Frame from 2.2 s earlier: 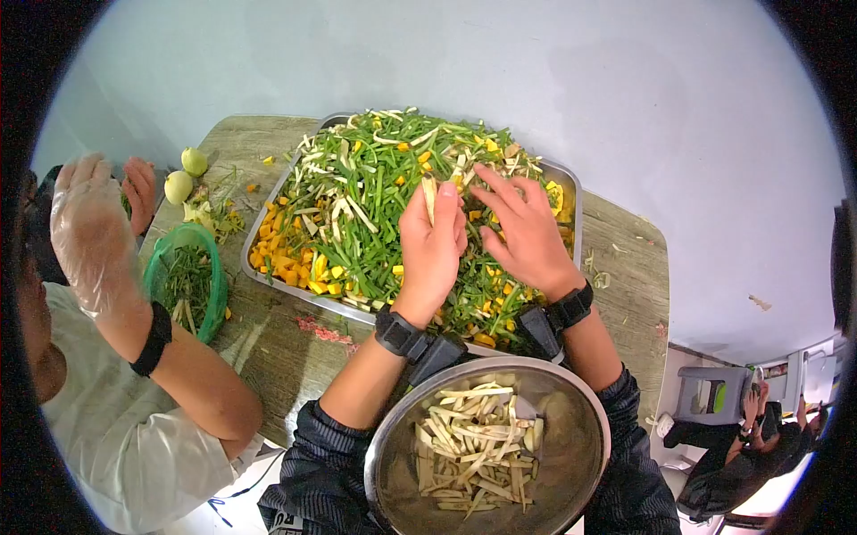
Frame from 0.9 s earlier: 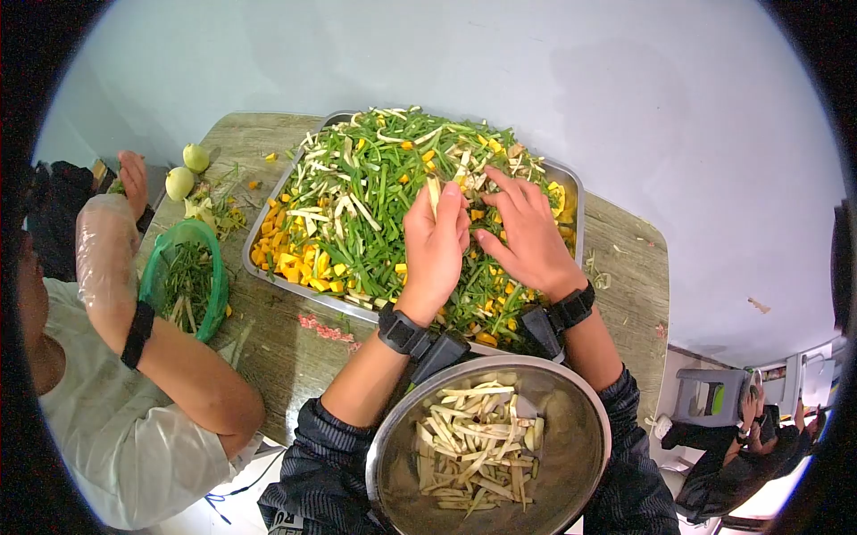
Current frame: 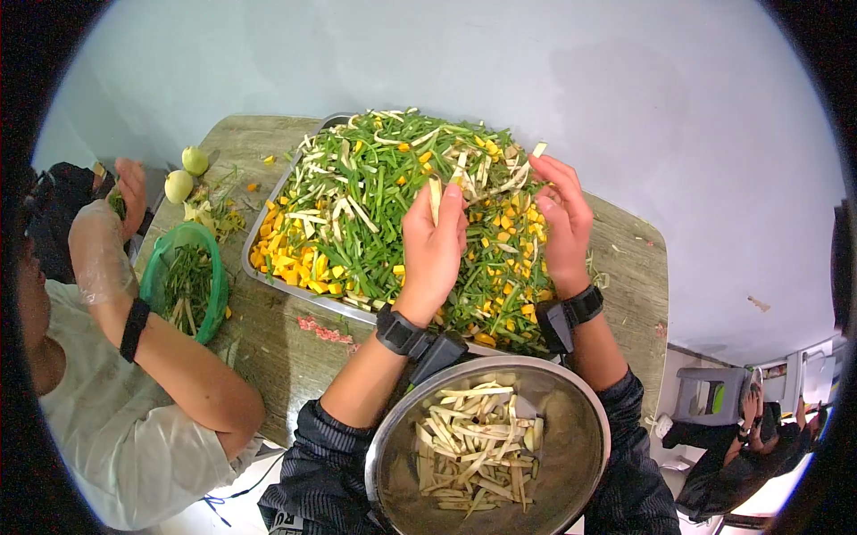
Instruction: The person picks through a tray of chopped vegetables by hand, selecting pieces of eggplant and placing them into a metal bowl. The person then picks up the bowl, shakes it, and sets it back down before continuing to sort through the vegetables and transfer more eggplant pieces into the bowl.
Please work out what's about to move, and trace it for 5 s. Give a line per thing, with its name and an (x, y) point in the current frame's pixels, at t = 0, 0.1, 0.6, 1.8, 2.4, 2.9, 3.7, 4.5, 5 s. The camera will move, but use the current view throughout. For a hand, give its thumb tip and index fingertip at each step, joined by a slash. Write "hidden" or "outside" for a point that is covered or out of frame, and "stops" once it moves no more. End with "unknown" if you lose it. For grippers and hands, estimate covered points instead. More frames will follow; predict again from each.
bunch of pale eggplant strips: (435, 199) (442, 199) (463, 208) (437, 197) (433, 198) (455, 204) (463, 209) (435, 200) (421, 200)
left hand: (451, 184)/(460, 210) (458, 187)/(463, 208) (498, 215)/(493, 215) (456, 187)/(469, 205) (458, 185)/(454, 205) (480, 197)/(486, 209) (491, 202)/(494, 221) (455, 184)/(468, 197) (441, 183)/(453, 194)
right hand: (537, 199)/(533, 163) (546, 205)/(533, 169) (537, 221)/(505, 185) (495, 218)/(497, 189) (509, 204)/(509, 185) (527, 191)/(527, 185) (516, 209)/(517, 193) (481, 242)/(481, 194) (480, 244)/(480, 193)

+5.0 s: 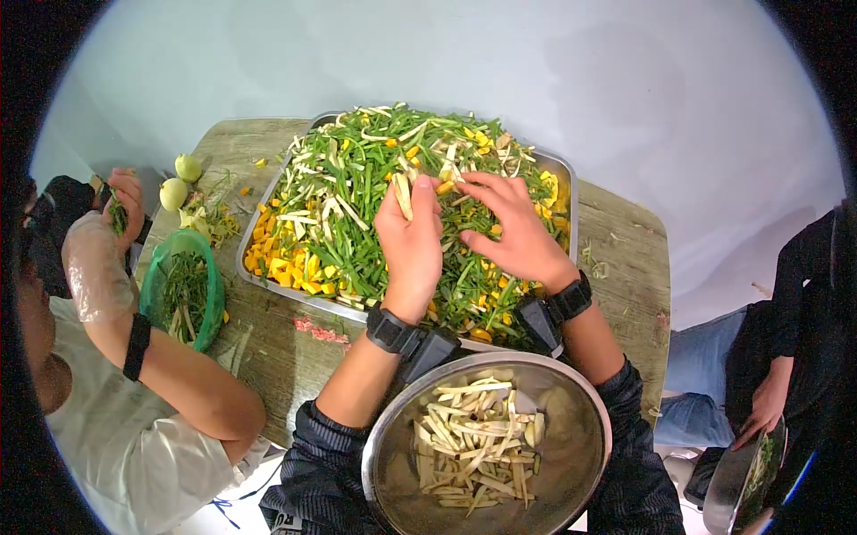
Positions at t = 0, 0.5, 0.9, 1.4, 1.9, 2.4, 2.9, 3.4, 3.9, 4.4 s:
bunch of pale eggplant strips: (403, 195) (406, 194) (408, 194) (407, 194) (401, 194) (399, 194) (400, 192) (378, 178) (527, 497) hidden
left hand: (422, 177)/(436, 188) (424, 175)/(440, 189) (426, 178)/(440, 190) (426, 177)/(440, 190) (419, 175)/(436, 195) (417, 176)/(433, 182) (415, 174)/(435, 188) (405, 163)/(415, 183) (494, 503)/(524, 467) (521, 492)/(569, 429)
right hand: (467, 238)/(464, 185) (464, 236)/(464, 197) (492, 204)/(484, 175) (494, 205)/(483, 177) (500, 194)/(487, 180) (466, 173)/(459, 164) (451, 208)/(440, 200) (464, 192)/(457, 179) (457, 201)/(458, 188) (490, 175)/(478, 174)

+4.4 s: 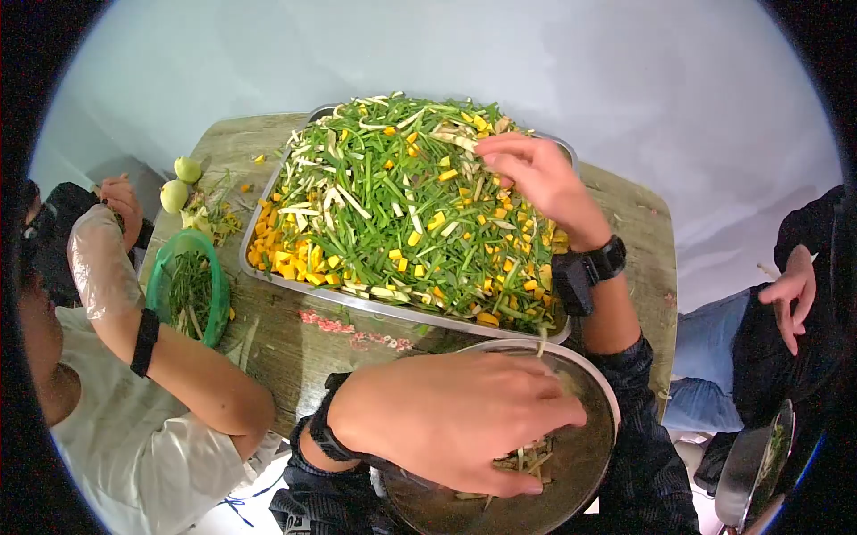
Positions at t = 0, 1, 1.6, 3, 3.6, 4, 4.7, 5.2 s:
bunch of pale eggplant strips: (462, 140) (507, 135) (491, 209) (431, 176) (427, 176) (429, 178) (435, 168) (450, 186)
left hand: (535, 476)/(583, 410) (523, 455)/(516, 421) (488, 223)/(479, 200) (417, 158)/(454, 167) (403, 160)/(451, 164) (403, 159)/(455, 164) (451, 165)/(467, 166) (475, 193)/(476, 190)
right hand: (491, 156)/(479, 156) (563, 129)/(540, 138) (522, 186)/(503, 195) (515, 168)/(511, 160) (477, 198)/(472, 159) (477, 204)/(472, 175) (503, 175)/(487, 162) (508, 180)/(483, 165)

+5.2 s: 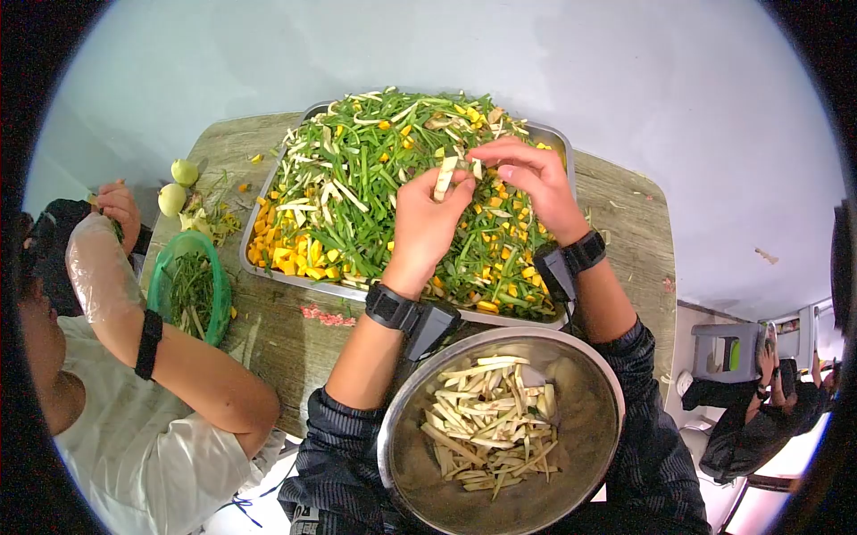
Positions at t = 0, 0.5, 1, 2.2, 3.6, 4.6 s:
bunch of pale eggplant strips: (445, 178) (442, 164) (438, 173) (404, 158) (417, 155) (417, 162)
left hand: (470, 185)/(471, 181) (454, 168)/(469, 162) (466, 173)/(468, 177) (416, 162)/(426, 181) (434, 153)/(443, 172) (435, 158)/(447, 169)
right hand: (501, 170)/(477, 156) (505, 159)/(485, 143) (491, 184)/(468, 157) (448, 151)/(439, 124) (461, 153)/(457, 142) (488, 148)/(488, 132)

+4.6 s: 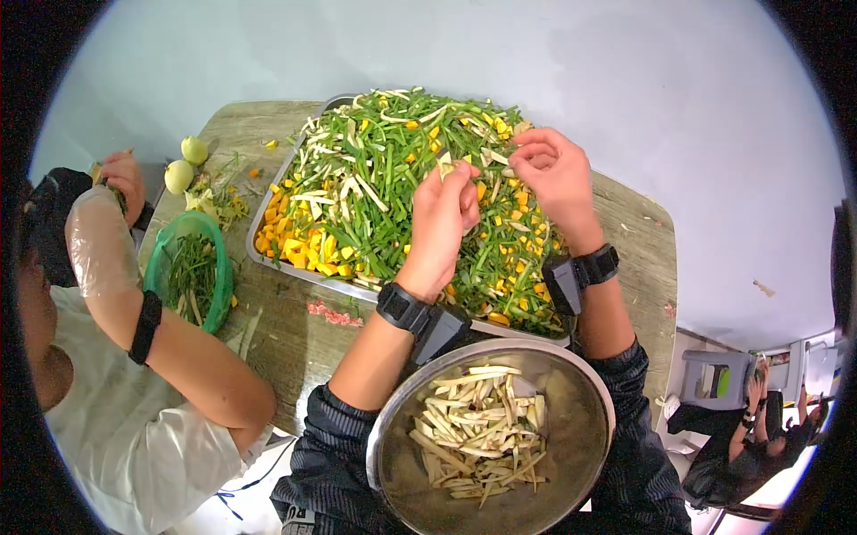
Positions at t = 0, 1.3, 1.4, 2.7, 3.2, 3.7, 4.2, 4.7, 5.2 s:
bunch of pale eggplant strips: (446, 167) (477, 176) (478, 176) (448, 166) (463, 171) (457, 169) (464, 176) stops
left hand: (465, 165)/(475, 177) (481, 170)/(496, 182) (482, 169)/(498, 179) (458, 157)/(479, 159) (474, 166)/(492, 171) (474, 170)/(483, 168) (487, 173)/(486, 186) (479, 171)/(485, 176) (478, 165)/(480, 183)
right hand: (514, 160)/(516, 144) (552, 148)/(553, 139) (551, 153)/(550, 144) (576, 153)/(554, 133) (541, 154)/(534, 149) (535, 175)/(528, 173) (522, 183)/(509, 190) (524, 212)/(516, 223) (514, 192)/(501, 199)

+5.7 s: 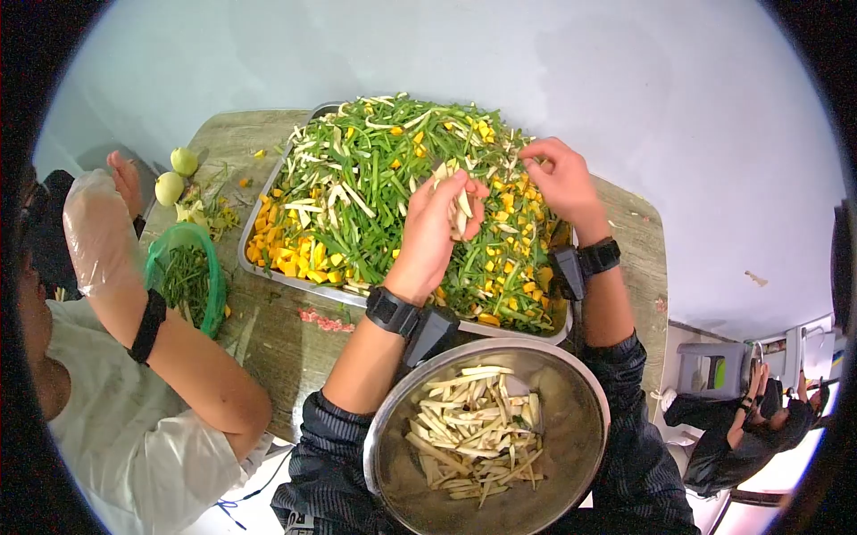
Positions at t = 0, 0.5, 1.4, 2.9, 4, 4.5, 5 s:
bunch of pale eggplant strips: (455, 191) (435, 181) (429, 181) (442, 187) (451, 199) (444, 181) (449, 180)
left hand: (460, 173)/(473, 188) (447, 169)/(461, 177) (454, 173)/(447, 202) (460, 173)/(458, 202) (444, 167)/(466, 184) (444, 165)/(467, 173) (451, 166)/(466, 185)
right hand: (530, 161)/(529, 156) (512, 165)/(508, 154) (463, 158)/(467, 150) (505, 174)/(509, 156) (462, 147)/(464, 134) (463, 144)/(462, 131) (460, 138)/(457, 126)

